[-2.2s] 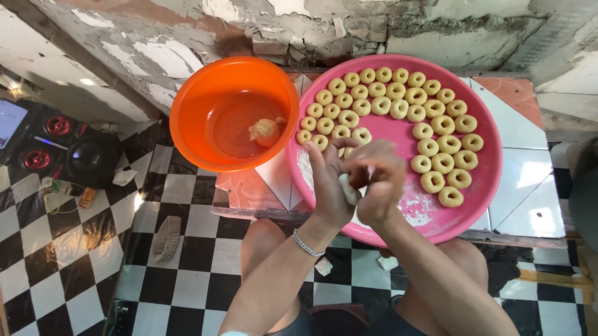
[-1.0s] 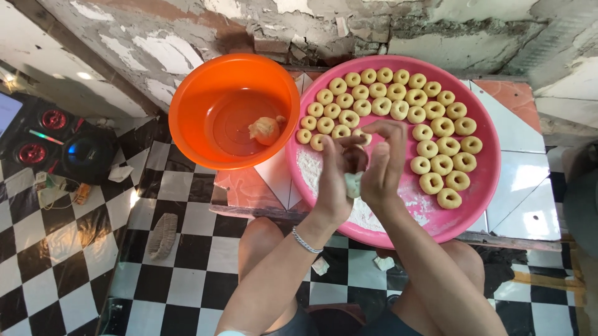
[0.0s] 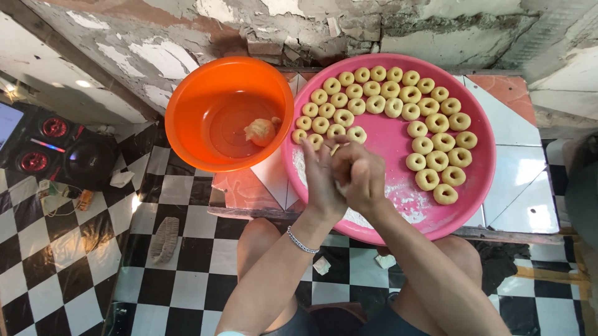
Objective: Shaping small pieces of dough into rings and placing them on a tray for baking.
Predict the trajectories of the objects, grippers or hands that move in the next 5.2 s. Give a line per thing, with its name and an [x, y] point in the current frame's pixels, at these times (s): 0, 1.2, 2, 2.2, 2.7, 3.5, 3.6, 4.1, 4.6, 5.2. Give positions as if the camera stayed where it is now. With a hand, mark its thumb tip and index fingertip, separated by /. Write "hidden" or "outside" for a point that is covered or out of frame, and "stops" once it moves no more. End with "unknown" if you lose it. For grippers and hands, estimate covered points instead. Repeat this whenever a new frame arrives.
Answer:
pale flour-dusted dough piece: [342, 187] [345, 148] [363, 144] [359, 151] [360, 156] [363, 161] [360, 165] [357, 162] stops
left hand: [297, 137]/[346, 136] [355, 155]/[323, 106] [361, 150]/[352, 127] [356, 146]/[349, 136] [362, 151]/[355, 159] [364, 168]/[361, 165] [363, 172]/[359, 170] [363, 169]/[356, 168] [360, 166]/[353, 162] [346, 155]/[354, 148]
right hand: [369, 165]/[332, 173] [367, 154]/[348, 154] [364, 138]/[347, 141] [382, 138]/[351, 123] [373, 140]/[358, 173] [388, 143]/[361, 177] [368, 145]/[360, 174] [375, 142]/[374, 180] [369, 141]/[361, 169] [369, 148]/[359, 182]

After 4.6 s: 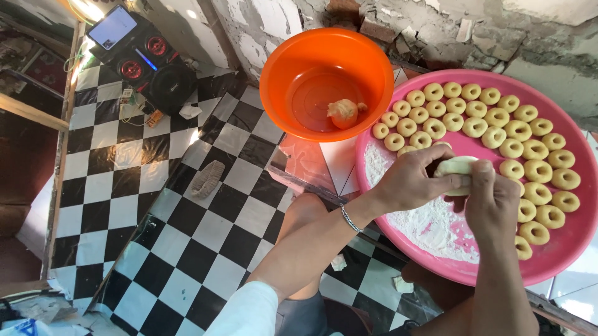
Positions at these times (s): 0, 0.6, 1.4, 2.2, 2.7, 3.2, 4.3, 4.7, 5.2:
pale flour-dusted dough piece: [458, 174] [453, 175] [460, 180] [467, 187] [471, 187] [461, 187] [477, 188] [470, 185] [460, 177]
left hand: [468, 183]/[455, 176] [461, 166]/[459, 164] [469, 165]/[461, 180] [472, 185]/[462, 194] [481, 188]/[464, 198] [468, 177]/[461, 193] [487, 190]/[477, 196] [481, 185]/[471, 188] [476, 156]/[470, 174]
right hand: [483, 162]/[451, 187] [475, 169]/[441, 199] [482, 168]/[463, 192] [501, 162]/[481, 189] [517, 165]/[491, 179] [500, 164]/[480, 155] [525, 166]/[503, 178] [510, 160]/[490, 180] [489, 163]/[477, 164]

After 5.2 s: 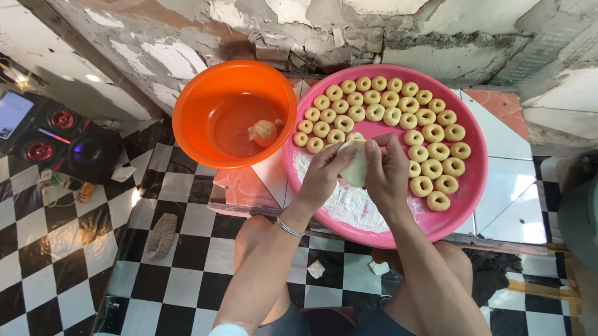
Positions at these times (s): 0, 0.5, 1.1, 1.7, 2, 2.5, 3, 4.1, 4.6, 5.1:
pale flour-dusted dough piece: [355, 162] [355, 168] [367, 182] [348, 169] [361, 168] [361, 164] [356, 177] [362, 169] [358, 177] [365, 177]
left hand: [355, 143]/[358, 158] [369, 146]/[360, 166] [382, 172]/[375, 180] [354, 146]/[349, 162] [365, 160]/[358, 165] [362, 152]/[360, 162] [366, 171]/[361, 181] [369, 159]/[365, 167] [362, 153]/[359, 170] [368, 154]/[363, 171]
right hand: [374, 143]/[369, 146] [371, 148]/[361, 155] [384, 161]/[374, 171] [364, 145]/[349, 155] [383, 143]/[374, 156] [410, 150]/[369, 157] [368, 160]/[359, 172] [381, 153]/[368, 158] [375, 154]/[368, 157] [376, 156]/[376, 171]

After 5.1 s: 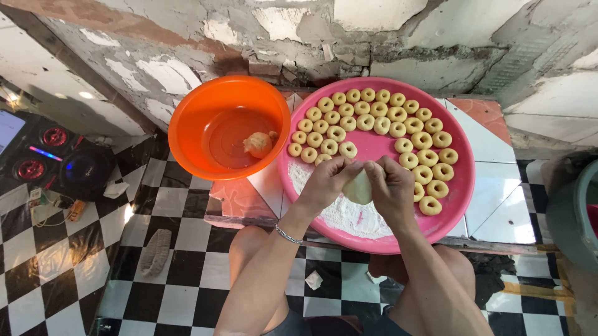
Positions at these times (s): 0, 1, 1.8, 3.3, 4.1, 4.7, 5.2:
pale flour-dusted dough piece: [359, 185] [355, 180] [366, 172] [366, 182] [358, 180] [351, 167] [356, 173]
left hand: [360, 162]/[357, 178] [351, 157]/[349, 175] [360, 167]/[360, 171] [363, 168]/[359, 181] [362, 173]/[356, 182] [347, 157]/[346, 160] [354, 163]/[352, 162]
right hand: [369, 164]/[369, 179] [361, 166]/[359, 174] [382, 161]/[381, 160] [390, 157]/[381, 178] [393, 164]/[365, 166] [349, 176]/[360, 161] [364, 164]/[365, 166]

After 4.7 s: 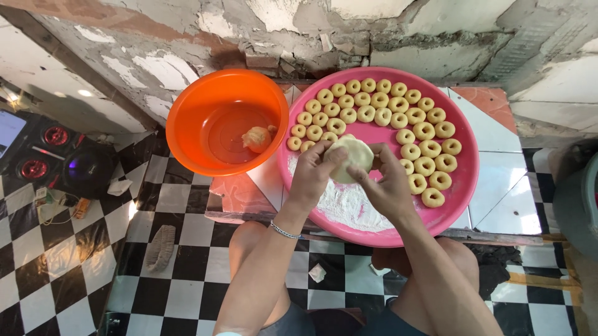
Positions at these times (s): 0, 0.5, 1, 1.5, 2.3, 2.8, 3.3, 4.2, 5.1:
pale flour-dusted dough piece: [349, 160] [354, 165] [355, 163] [363, 166] [349, 171] [362, 179] [353, 179] [338, 150] [337, 155]
left hand: [345, 150]/[344, 152] [351, 155]/[350, 155] [382, 177]/[351, 136] [352, 153]/[337, 131] [347, 149]/[348, 149] [360, 158]/[362, 160] [356, 156]/[357, 164] [334, 147]/[339, 146] [342, 154]/[343, 153]
right hand: [347, 168]/[358, 153] [362, 156]/[364, 158] [363, 156]/[361, 162] [369, 154]/[366, 160] [360, 158]/[358, 165] [372, 151]/[373, 169] [369, 154]/[359, 163] [346, 166]/[345, 162] [349, 172]/[343, 163]

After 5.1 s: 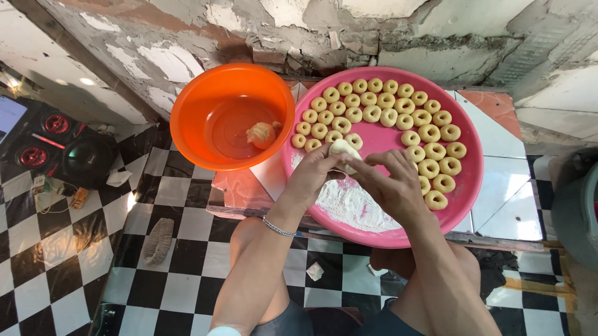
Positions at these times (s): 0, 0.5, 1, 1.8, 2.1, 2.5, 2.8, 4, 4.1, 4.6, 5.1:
left hand: [349, 154]/[350, 153] [349, 159]/[347, 151] [347, 160]/[343, 136] [352, 151]/[340, 136] [351, 149]/[341, 143] [344, 145]/[336, 139] [356, 154]/[336, 142] [356, 152]/[349, 139] [349, 148]/[345, 140] [358, 153]/[353, 142] [356, 153]/[353, 142]
right hand: [356, 172]/[351, 164] [354, 165]/[368, 153] [358, 164]/[358, 158] [359, 164]/[364, 155] [358, 166]/[360, 160] [354, 167]/[358, 157] [359, 162]/[361, 156] [360, 161]/[366, 155] [354, 168]/[360, 155] [361, 160]/[368, 154] [357, 162]/[365, 157]

